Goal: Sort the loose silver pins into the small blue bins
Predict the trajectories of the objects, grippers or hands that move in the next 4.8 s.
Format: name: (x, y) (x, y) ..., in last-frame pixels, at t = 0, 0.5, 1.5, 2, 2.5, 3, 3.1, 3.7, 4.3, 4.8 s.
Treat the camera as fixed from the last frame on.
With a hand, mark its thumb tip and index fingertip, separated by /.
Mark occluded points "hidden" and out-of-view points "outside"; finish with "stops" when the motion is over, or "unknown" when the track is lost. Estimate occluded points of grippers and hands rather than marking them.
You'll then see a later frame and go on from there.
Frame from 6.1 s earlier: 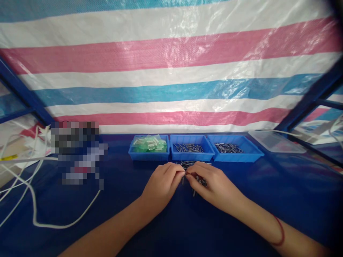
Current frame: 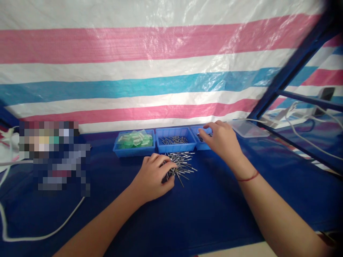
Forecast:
silver pin: hidden hidden (169, 159) (169, 156) (203, 127) hidden hidden hidden hidden hidden
left hand: (173, 174)/(177, 167) (171, 169)/(173, 168) (170, 164)/(171, 165) (166, 160)/(167, 160) (169, 166)/(173, 165) (174, 173)/(174, 174) (175, 175)/(174, 175) (165, 165)/(169, 162) (167, 163)/(167, 160) (165, 159)/(166, 159)
right hand: (202, 130)/(205, 129) (179, 161)/(180, 162) (170, 159)/(171, 162) (174, 157)/(173, 161) (203, 129)/(203, 130) (175, 154)/(174, 150) (174, 157)/(171, 152) (173, 160)/(169, 157) (168, 158)/(168, 160) (172, 157)/(170, 159)

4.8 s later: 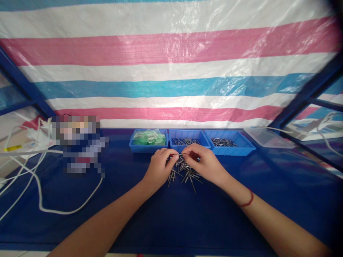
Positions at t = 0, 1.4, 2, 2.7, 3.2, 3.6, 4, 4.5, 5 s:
silver pin: hidden hidden (180, 158) (180, 156) (180, 152) (212, 131) hidden hidden hidden
left hand: (177, 157)/(178, 157) (182, 169)/(181, 169) (177, 161)/(181, 159) (178, 156)/(178, 156) (177, 154)/(177, 153) (182, 164)/(182, 157) (191, 186)/(188, 172) (183, 172)/(179, 172) (185, 165)/(185, 165)
right hand: (185, 156)/(183, 158) (186, 163)/(187, 166) (184, 161)/(179, 158) (181, 160)/(178, 162) (184, 154)/(182, 154) (215, 134)/(213, 136) (223, 133)/(223, 131) (187, 168)/(185, 170) (189, 164)/(188, 166)

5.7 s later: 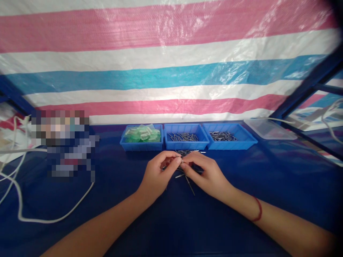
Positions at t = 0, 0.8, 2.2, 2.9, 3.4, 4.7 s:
silver pin: hidden hidden (185, 162) (205, 129) hidden hidden
left hand: (179, 160)/(180, 158) (185, 179)/(184, 175) (183, 167)/(184, 167) (185, 171)/(186, 168) (189, 184)/(189, 185) (183, 165)/(181, 165)
right hand: (184, 165)/(182, 168) (219, 128)/(220, 127) (190, 162)/(187, 162) (211, 136)/(209, 139) (204, 141)/(201, 138) (189, 163)/(186, 164)

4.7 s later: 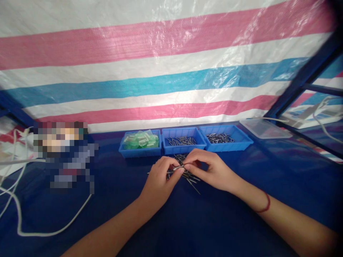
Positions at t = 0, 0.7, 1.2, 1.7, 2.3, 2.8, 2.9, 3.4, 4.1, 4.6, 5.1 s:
silver pin: hidden hidden hidden (180, 167) (181, 167) (184, 162) (197, 145) hidden hidden hidden hidden
left hand: (181, 170)/(179, 170) (179, 177)/(184, 174) (180, 173)/(179, 173) (179, 168)/(179, 162) (177, 165)/(178, 166) (177, 167)/(178, 163) (177, 170)/(180, 166) (179, 180)/(180, 182) (173, 172)/(178, 168) (173, 166)/(178, 164) (174, 163)/(178, 162)
right hand: (186, 167)/(184, 169) (213, 132)/(213, 130) (189, 164)/(190, 169) (183, 170)/(182, 172) (183, 169)/(182, 172) (190, 160)/(192, 162) (201, 147)/(202, 149) (210, 137)/(210, 139) (207, 207)/(221, 203) (210, 202)/(213, 204) (198, 188)/(202, 188)

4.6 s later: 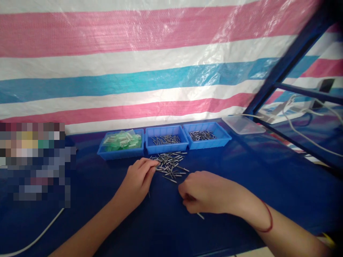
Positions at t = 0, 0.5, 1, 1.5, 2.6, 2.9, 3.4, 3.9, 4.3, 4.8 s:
silver pin: hidden hidden hidden hidden hidden hidden (156, 185) (157, 174) stops
left hand: (154, 168)/(160, 165) (154, 165)/(159, 164) (155, 164)/(161, 161) (162, 170)/(164, 168) (159, 192)/(160, 188) (160, 186)/(157, 188) (153, 178)/(156, 179) (157, 178)/(157, 173) (154, 175)/(155, 175) (153, 174)/(155, 173)
right hand: (189, 202)/(192, 204) (179, 189)/(182, 189) (165, 168)/(168, 163) (166, 166)/(166, 168) (162, 155)/(158, 147) (161, 176)/(162, 178) (164, 185)/(165, 189) (161, 176)/(158, 177) (159, 180)/(158, 181) (163, 174)/(162, 176)

